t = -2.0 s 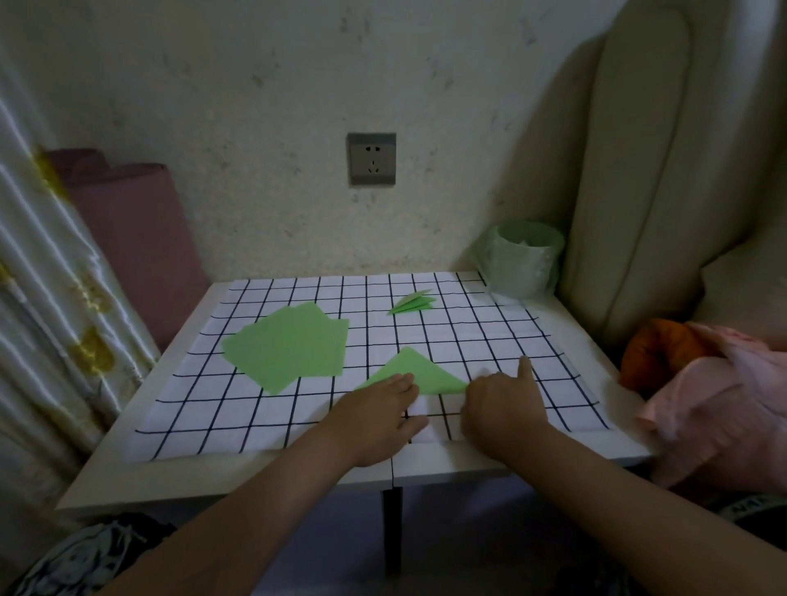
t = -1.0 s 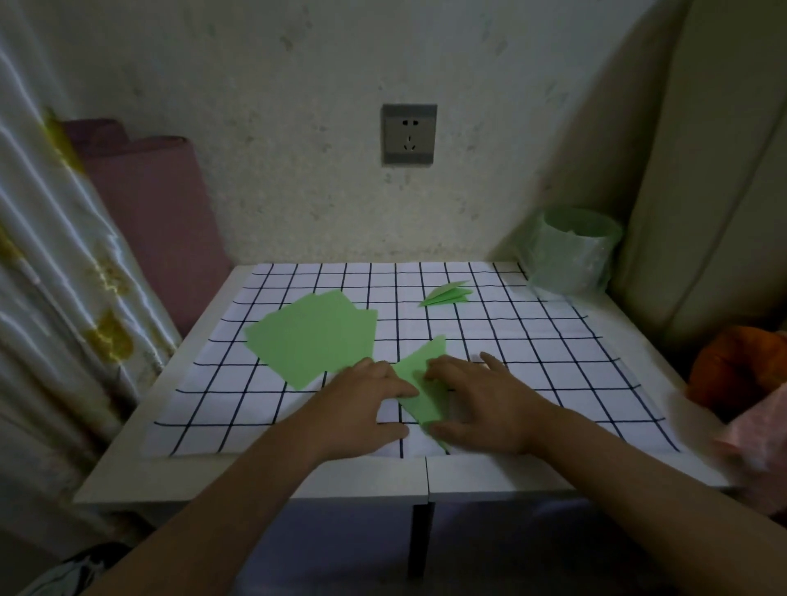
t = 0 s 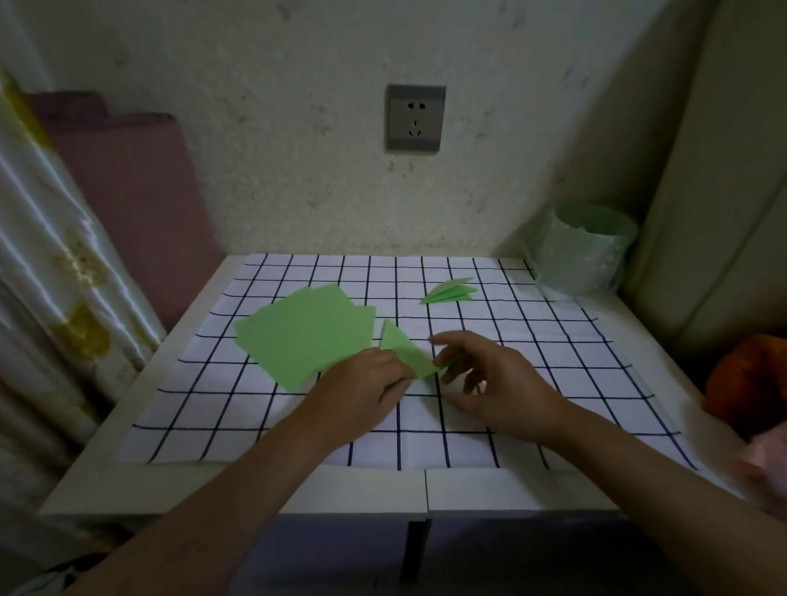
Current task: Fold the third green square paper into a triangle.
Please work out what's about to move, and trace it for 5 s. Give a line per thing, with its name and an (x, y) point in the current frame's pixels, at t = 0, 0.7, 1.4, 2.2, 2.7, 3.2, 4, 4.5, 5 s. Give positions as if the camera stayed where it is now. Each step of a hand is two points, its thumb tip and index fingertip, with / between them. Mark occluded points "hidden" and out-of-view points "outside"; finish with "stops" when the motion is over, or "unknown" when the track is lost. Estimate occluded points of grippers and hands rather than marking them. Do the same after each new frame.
green paper folded into a triangle: (405, 355) (427, 359) (418, 358) (426, 353) (429, 349) (434, 350) (431, 354) (425, 350) (435, 343)
left hand: (410, 378)/(413, 376) (411, 358)/(412, 332) (416, 366)/(406, 345) (410, 338)/(417, 318) (420, 330)/(423, 310) (425, 331)/(429, 312) (429, 324)/(432, 304) (424, 318)/(427, 300) (425, 330)/(425, 311)
right hand: (448, 396)/(431, 341) (432, 346)/(443, 342) (430, 353)/(424, 344) (433, 322)/(431, 328) (444, 309)/(437, 313) (447, 306)/(441, 300) (442, 303)/(430, 305) (446, 304)/(431, 308) (442, 325)/(440, 334)

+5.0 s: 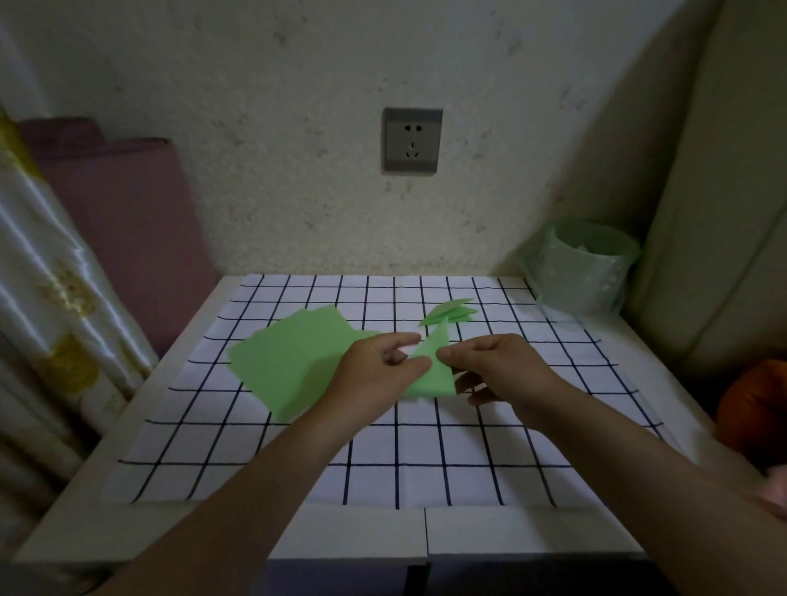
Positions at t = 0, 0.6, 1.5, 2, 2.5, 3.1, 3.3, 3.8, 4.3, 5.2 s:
green paper folded into a triangle: (434, 371) (436, 405) (436, 403) (437, 399) (436, 406) (429, 415) (428, 415) (442, 407) (442, 405) (445, 396)
left hand: (424, 358)/(423, 337) (422, 403)/(410, 401) (425, 428)/(434, 418) (436, 449)/(429, 449) (438, 458)/(441, 444) (401, 445)/(400, 450) (387, 445)/(368, 479) (436, 448)/(442, 430) (444, 449)/(455, 421) (426, 373)/(433, 381)
right hand: (441, 353)/(439, 361) (440, 385)/(445, 393) (450, 412)/(445, 426) (457, 427)/(428, 411) (468, 441)/(437, 402) (465, 445)/(437, 414) (464, 442)/(437, 416) (481, 427)/(461, 416) (462, 439)/(455, 433) (445, 375)/(449, 377)

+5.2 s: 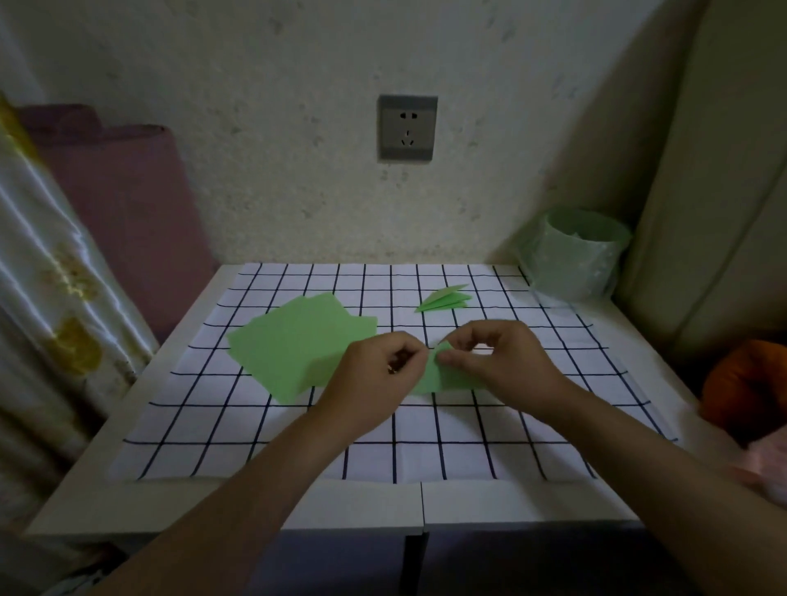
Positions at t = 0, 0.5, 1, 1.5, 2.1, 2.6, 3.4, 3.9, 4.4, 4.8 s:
green paper folded into a triangle: (440, 375) (423, 373) (424, 375) (419, 370) (428, 357) (421, 340) (447, 336) (446, 341) (439, 362) (437, 370)
left hand: (421, 354)/(429, 361) (417, 342)/(419, 339) (418, 343)/(422, 342) (405, 329)/(406, 339) (411, 339)/(416, 333) (405, 337)/(413, 318) (425, 340)/(434, 324) (424, 342)/(429, 326) (420, 355)/(430, 340) (418, 360)/(427, 351)
right hand: (440, 355)/(444, 357) (431, 345)/(434, 339) (426, 349)/(427, 351) (432, 348)/(430, 348) (453, 327)/(450, 321) (420, 360)/(411, 349) (447, 324)/(446, 307) (452, 325)/(445, 319) (454, 346)/(452, 342) (455, 355)/(450, 349)

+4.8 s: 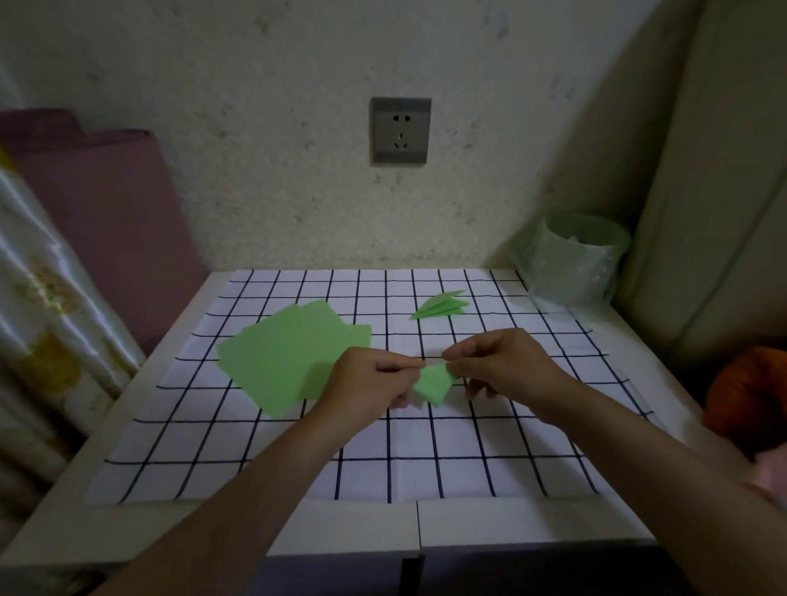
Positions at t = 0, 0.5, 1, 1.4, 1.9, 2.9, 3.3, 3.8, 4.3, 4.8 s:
green paper folded into a triangle: (433, 382) (427, 383) (437, 417) (441, 420) (434, 418) (430, 423) (423, 417) (424, 417) (421, 417) (426, 412)
left hand: (414, 372)/(422, 363) (409, 370)/(419, 363) (430, 396)/(437, 396) (424, 406)/(439, 408) (411, 442)/(432, 432) (425, 468)/(445, 432) (398, 402)/(406, 391) (411, 402)/(400, 415) (407, 395)/(386, 391) (419, 412)/(424, 409)
right hand: (451, 367)/(446, 360) (447, 367)/(442, 366) (447, 392)/(444, 398) (444, 394)/(443, 393) (448, 413)/(440, 415) (461, 441)/(432, 422) (431, 427)/(442, 435) (430, 422)/(448, 437) (428, 425)/(441, 432) (444, 412)/(460, 431)

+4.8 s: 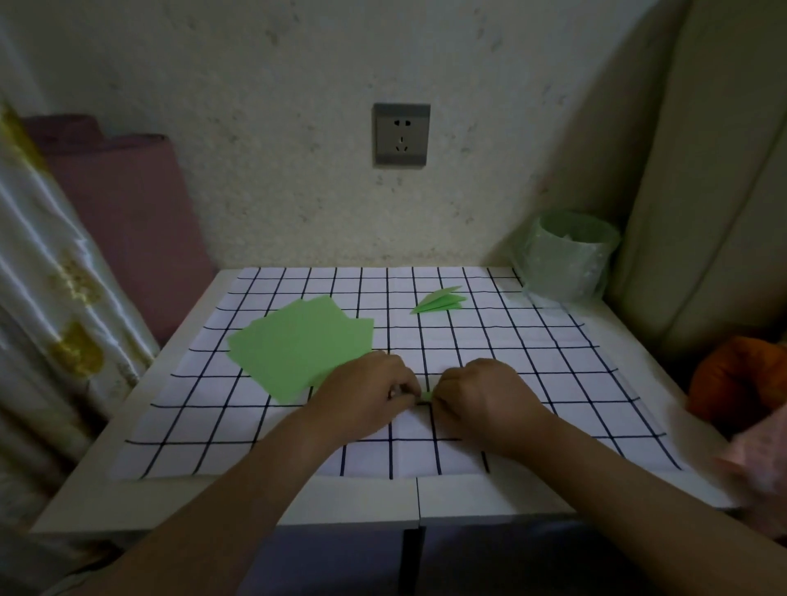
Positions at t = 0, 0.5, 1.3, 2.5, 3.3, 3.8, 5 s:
green paper folded into a triangle: (425, 397) (448, 386) (450, 379) (427, 410) (441, 406) (446, 405) (426, 406)
left hand: (419, 396)/(423, 394) (420, 364)/(413, 375) (407, 361)/(401, 379) (423, 393)/(403, 402) (426, 407)/(443, 391) (422, 410)/(446, 389) (410, 420)/(415, 416)
right hand: (442, 397)/(457, 414) (438, 359)/(438, 372) (441, 354)/(439, 364) (421, 384)/(422, 358) (473, 406)/(462, 410) (474, 410)/(462, 398) (438, 397)/(444, 406)

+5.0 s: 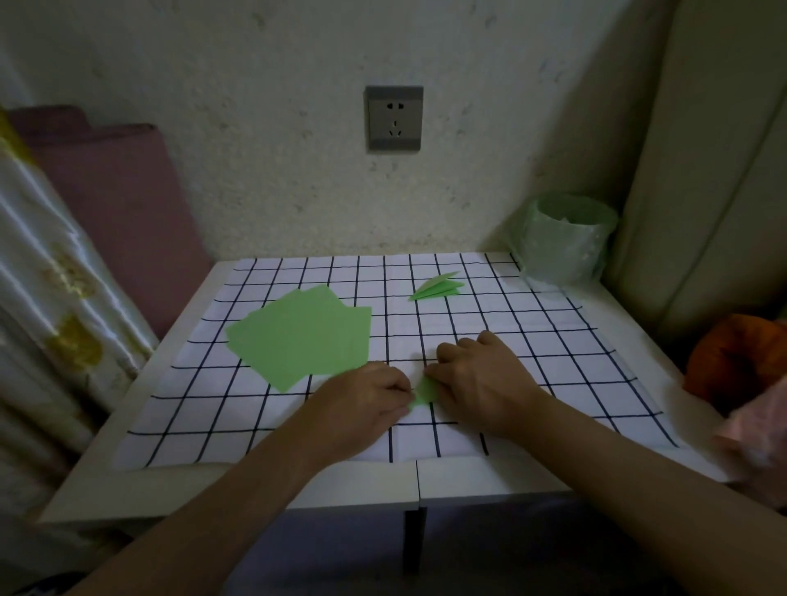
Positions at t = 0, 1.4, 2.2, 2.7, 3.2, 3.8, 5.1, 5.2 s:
green paper folded into a triangle: (424, 391) (435, 388) (442, 384) (429, 389) (428, 390) (423, 391) (443, 388) (442, 387)
left hand: (409, 404)/(414, 401) (411, 415)/(412, 413) (436, 409)/(448, 398) (395, 416)/(410, 410) (409, 410)/(416, 410) (408, 406)/(408, 414) (432, 392)/(432, 376) (431, 392)/(435, 358)
right hand: (436, 382)/(443, 390) (462, 390)/(452, 392) (459, 407)/(452, 407) (463, 404)/(459, 406) (445, 390)/(433, 379) (433, 386)/(426, 374) (482, 390)/(472, 393) (483, 386)/(475, 396)

